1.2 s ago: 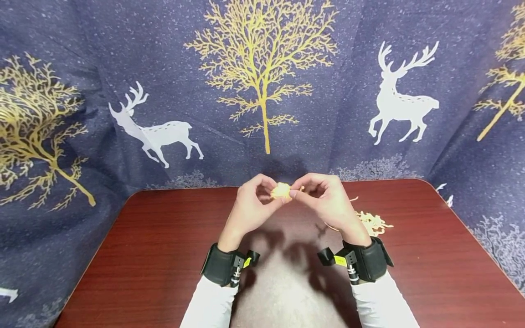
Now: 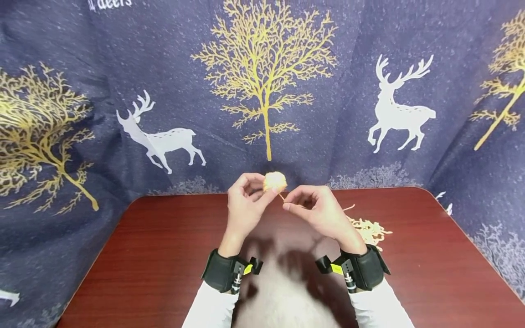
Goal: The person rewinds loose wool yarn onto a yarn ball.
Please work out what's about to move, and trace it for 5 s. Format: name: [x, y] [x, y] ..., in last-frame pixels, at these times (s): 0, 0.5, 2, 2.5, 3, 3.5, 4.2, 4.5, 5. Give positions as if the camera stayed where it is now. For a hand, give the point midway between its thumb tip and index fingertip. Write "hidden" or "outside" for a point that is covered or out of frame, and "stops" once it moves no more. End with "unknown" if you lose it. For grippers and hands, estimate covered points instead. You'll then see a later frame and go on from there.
pale yellow yarn ball: [275, 182] [290, 216] [273, 181] [271, 181] [278, 193] [289, 216] [283, 190] [274, 180] [281, 193]
left hand: [271, 186] [287, 216] [266, 179] [269, 180] [278, 193] [290, 218] [275, 191] [269, 182] [282, 195]
right hand: [284, 206] [298, 193] [284, 201] [284, 201] [284, 201] [293, 197] [291, 196] [282, 201] [288, 199]

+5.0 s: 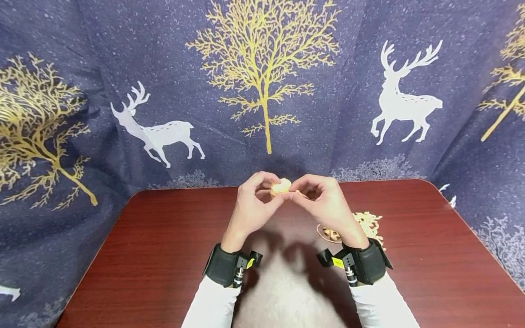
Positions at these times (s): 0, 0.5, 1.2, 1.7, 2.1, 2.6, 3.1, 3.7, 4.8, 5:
pale yellow yarn ball: [281, 188] [292, 210] [270, 177] [281, 196] [293, 213] [283, 189] [274, 175] [291, 209] [277, 177] [280, 187]
loose pale yellow yarn: [363, 226] [337, 230] [334, 234] [332, 233] [333, 231] [332, 233] [359, 227] [333, 230] stops
left hand: [282, 190] [289, 209] [266, 177] [283, 197] [293, 212] [276, 188] [270, 177] [288, 207] [274, 180] [280, 189]

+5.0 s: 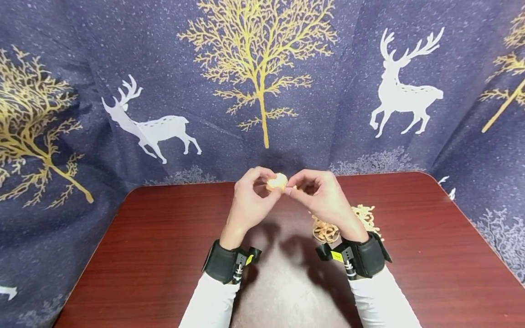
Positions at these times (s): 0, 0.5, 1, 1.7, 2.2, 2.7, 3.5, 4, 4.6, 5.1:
pale yellow yarn ball: [277, 183] [292, 211] [280, 192] [267, 168] [290, 198] [292, 201] [274, 170] [284, 187] [291, 202] [272, 175]
loose pale yellow yarn: [330, 230] [331, 226] [332, 226] [358, 221] [331, 225] [331, 225] [359, 221] [331, 227] [331, 226] [330, 230]
left hand: [277, 185] [290, 211] [272, 191] [262, 171] [286, 198] [286, 201] [269, 173] [283, 188] [284, 202] [265, 175]
right hand: [286, 190] [296, 183] [292, 185] [275, 198] [294, 183] [293, 185] [277, 194] [291, 186] [294, 188] [283, 193]

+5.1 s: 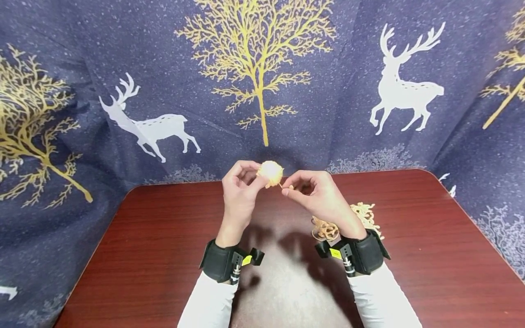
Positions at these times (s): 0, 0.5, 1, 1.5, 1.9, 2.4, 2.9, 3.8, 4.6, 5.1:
pale yellow yarn ball: [271, 173] [278, 189] [293, 210] [278, 184] [274, 185] [287, 208] [289, 204] [274, 173] [295, 209] [281, 183]
left hand: [264, 173] [278, 191] [288, 208] [270, 182] [271, 185] [284, 206] [285, 203] [269, 175] [290, 208] [272, 183]
right hand: [282, 192] [283, 193] [291, 187] [286, 191] [283, 195] [288, 190] [290, 187] [281, 191] [293, 185] [289, 188]

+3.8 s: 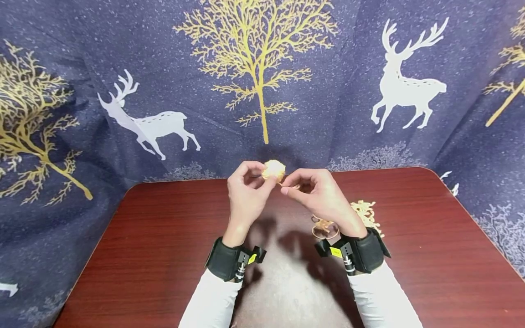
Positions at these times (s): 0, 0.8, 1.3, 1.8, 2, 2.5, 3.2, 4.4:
pale yellow yarn ball: [274, 171] [295, 207] [281, 181] [273, 174] [278, 185] [293, 206] [270, 173] [296, 208]
left hand: [269, 173] [290, 207] [272, 181] [268, 176] [275, 186] [288, 205] [261, 172] [290, 207]
right hand: [281, 190] [293, 183] [289, 186] [283, 191] [285, 188] [291, 186] [286, 189] [290, 184]

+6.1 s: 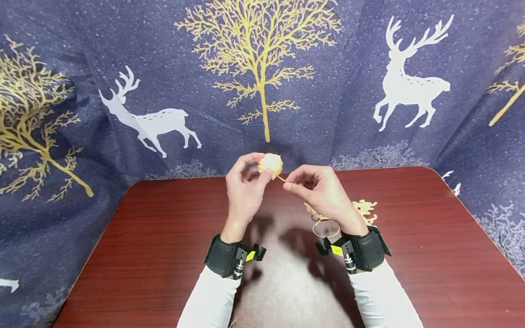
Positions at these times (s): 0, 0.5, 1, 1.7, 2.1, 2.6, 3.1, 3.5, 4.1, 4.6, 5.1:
pale yellow yarn ball: [271, 165] [275, 169] [284, 184] [297, 202] [280, 176] [274, 166] [287, 189] [297, 199] [278, 168] [273, 164] [293, 189]
left hand: [266, 164] [272, 168] [284, 184] [294, 200] [272, 175] [268, 166] [286, 188] [292, 198] [269, 168] [270, 165] [292, 190]
right hand: [285, 186] [287, 185] [293, 180] [298, 177] [290, 181] [282, 185] [296, 178] [297, 177] [286, 184] [282, 186] [302, 174]

